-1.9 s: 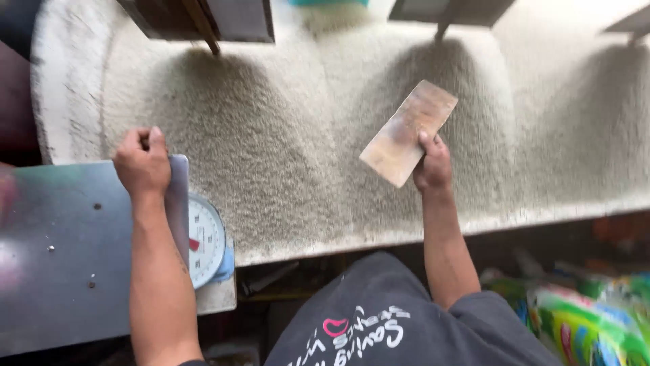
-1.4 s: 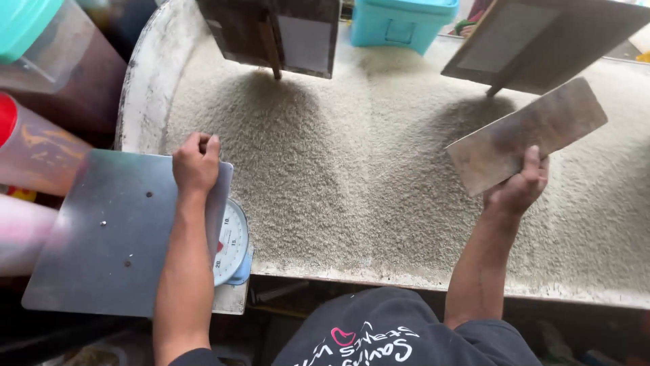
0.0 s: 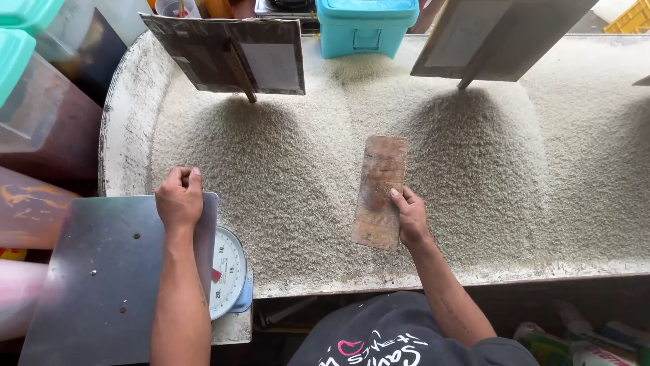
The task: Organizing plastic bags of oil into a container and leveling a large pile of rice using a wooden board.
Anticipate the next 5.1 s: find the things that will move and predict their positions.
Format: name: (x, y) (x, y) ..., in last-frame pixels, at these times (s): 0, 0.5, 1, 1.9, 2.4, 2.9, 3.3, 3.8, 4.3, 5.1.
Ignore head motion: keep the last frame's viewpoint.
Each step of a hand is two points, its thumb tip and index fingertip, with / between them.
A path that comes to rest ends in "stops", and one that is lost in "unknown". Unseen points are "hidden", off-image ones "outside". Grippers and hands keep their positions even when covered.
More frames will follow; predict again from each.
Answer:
wooden leveling board: (380, 192) (371, 194) (366, 196) (365, 197) (392, 168) (420, 145) (436, 133) (440, 132) (448, 144) (401, 251)
right hand: (390, 189)/(387, 184) (381, 190)/(378, 187) (375, 190)/(373, 189) (374, 192)/(372, 190) (392, 171)/(390, 176) (416, 158)/(413, 165) (438, 139)/(435, 144) (437, 141)/(434, 147) (449, 155)/(446, 159) (415, 236)/(410, 235)

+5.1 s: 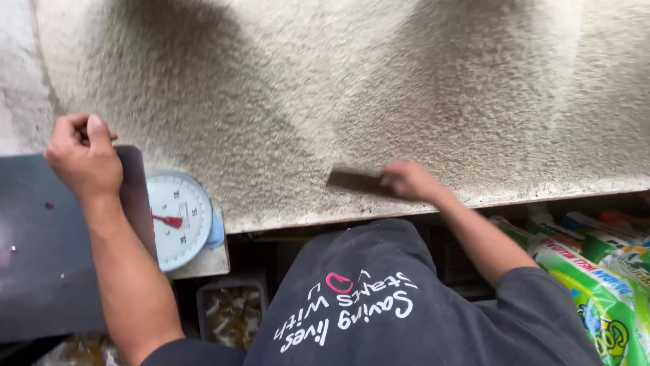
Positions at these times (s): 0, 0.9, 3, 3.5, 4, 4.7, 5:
wooden leveling board: (374, 184) (246, 112) (261, 210) (255, 221) (267, 175) (259, 151) (289, 170)
right hand: (391, 168)/(386, 166) (262, 102)/(266, 103) (264, 198)/(265, 195) (266, 203)/(265, 201) (280, 167)/(282, 167) (270, 147)/(272, 142) (299, 169)/(299, 164)

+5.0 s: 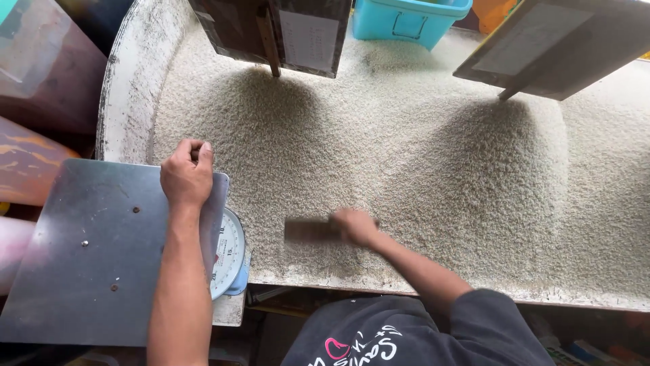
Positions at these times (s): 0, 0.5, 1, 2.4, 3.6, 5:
wooden leveling board: (327, 231) (307, 258) (314, 134) (323, 242) stops
right hand: (336, 231)/(337, 227) (316, 248)/(316, 243) (319, 147)/(321, 141) (337, 242)/(337, 233) (337, 242)/(336, 235) (334, 245)/(334, 239)

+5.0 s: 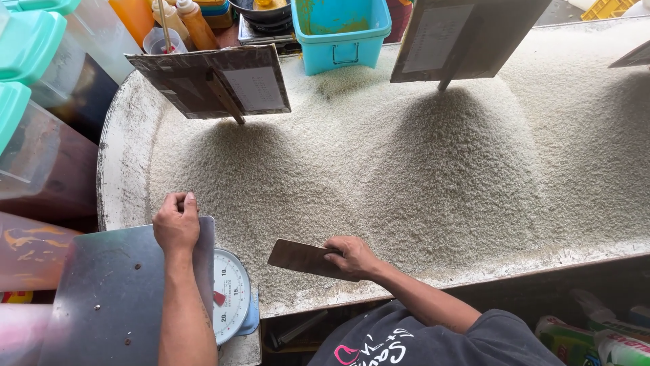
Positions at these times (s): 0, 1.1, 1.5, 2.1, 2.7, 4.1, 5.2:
wooden leveling board: (316, 260) (316, 260) (315, 261) (318, 262) (353, 168) (417, 226) (618, 174)
right hand: (327, 257)/(326, 251) (327, 257)/(326, 252) (327, 257)/(327, 251) (328, 258)/(328, 252) (353, 166)/(356, 161) (425, 228)/(423, 224) (626, 181)/(621, 183)

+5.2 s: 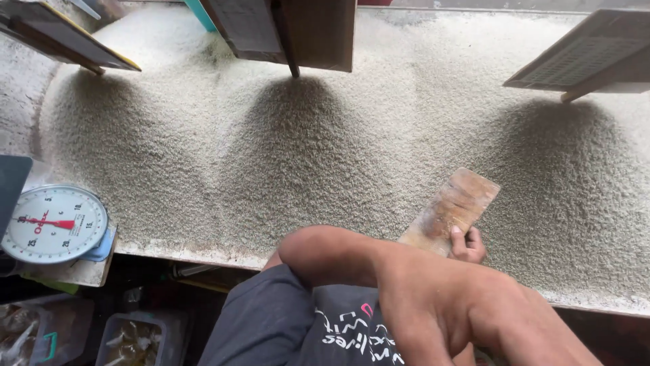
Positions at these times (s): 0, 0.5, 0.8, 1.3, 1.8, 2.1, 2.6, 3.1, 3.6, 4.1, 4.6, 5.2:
wooden leveling board: (449, 216) (434, 218) (431, 210) (458, 147) (420, 97) (416, 52) (423, 104) (425, 169) (420, 164) (440, 147) (465, 126) (417, 157)
right hand: (451, 225)/(449, 225) (445, 221)/(441, 222) (442, 208)/(439, 212) (461, 145)/(461, 146) (420, 87)/(422, 93) (420, 42)/(423, 45) (421, 89)/(424, 96) (425, 171)/(428, 175) (429, 165)/(431, 169) (446, 141)/(446, 148) (460, 123)/(462, 133) (418, 150)/(420, 159)

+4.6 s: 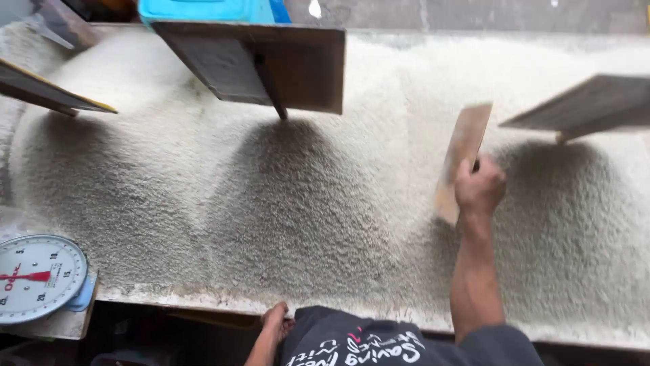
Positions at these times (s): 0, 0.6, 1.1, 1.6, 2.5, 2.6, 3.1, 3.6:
wooden leveling board: (461, 163) (413, 192) (420, 190) stops
left hand: (285, 308)/(283, 312) (284, 301)/(270, 314) (281, 311)/(274, 314) (200, 336)/(200, 335) outside outside outside outside
right hand: (458, 165)/(460, 175) (416, 190)/(417, 199) (362, 222)/(372, 217) (183, 351)/(186, 337) (200, 359)/(207, 347) (216, 349)/(220, 336) (207, 339)/(212, 335) (201, 342)/(206, 342)

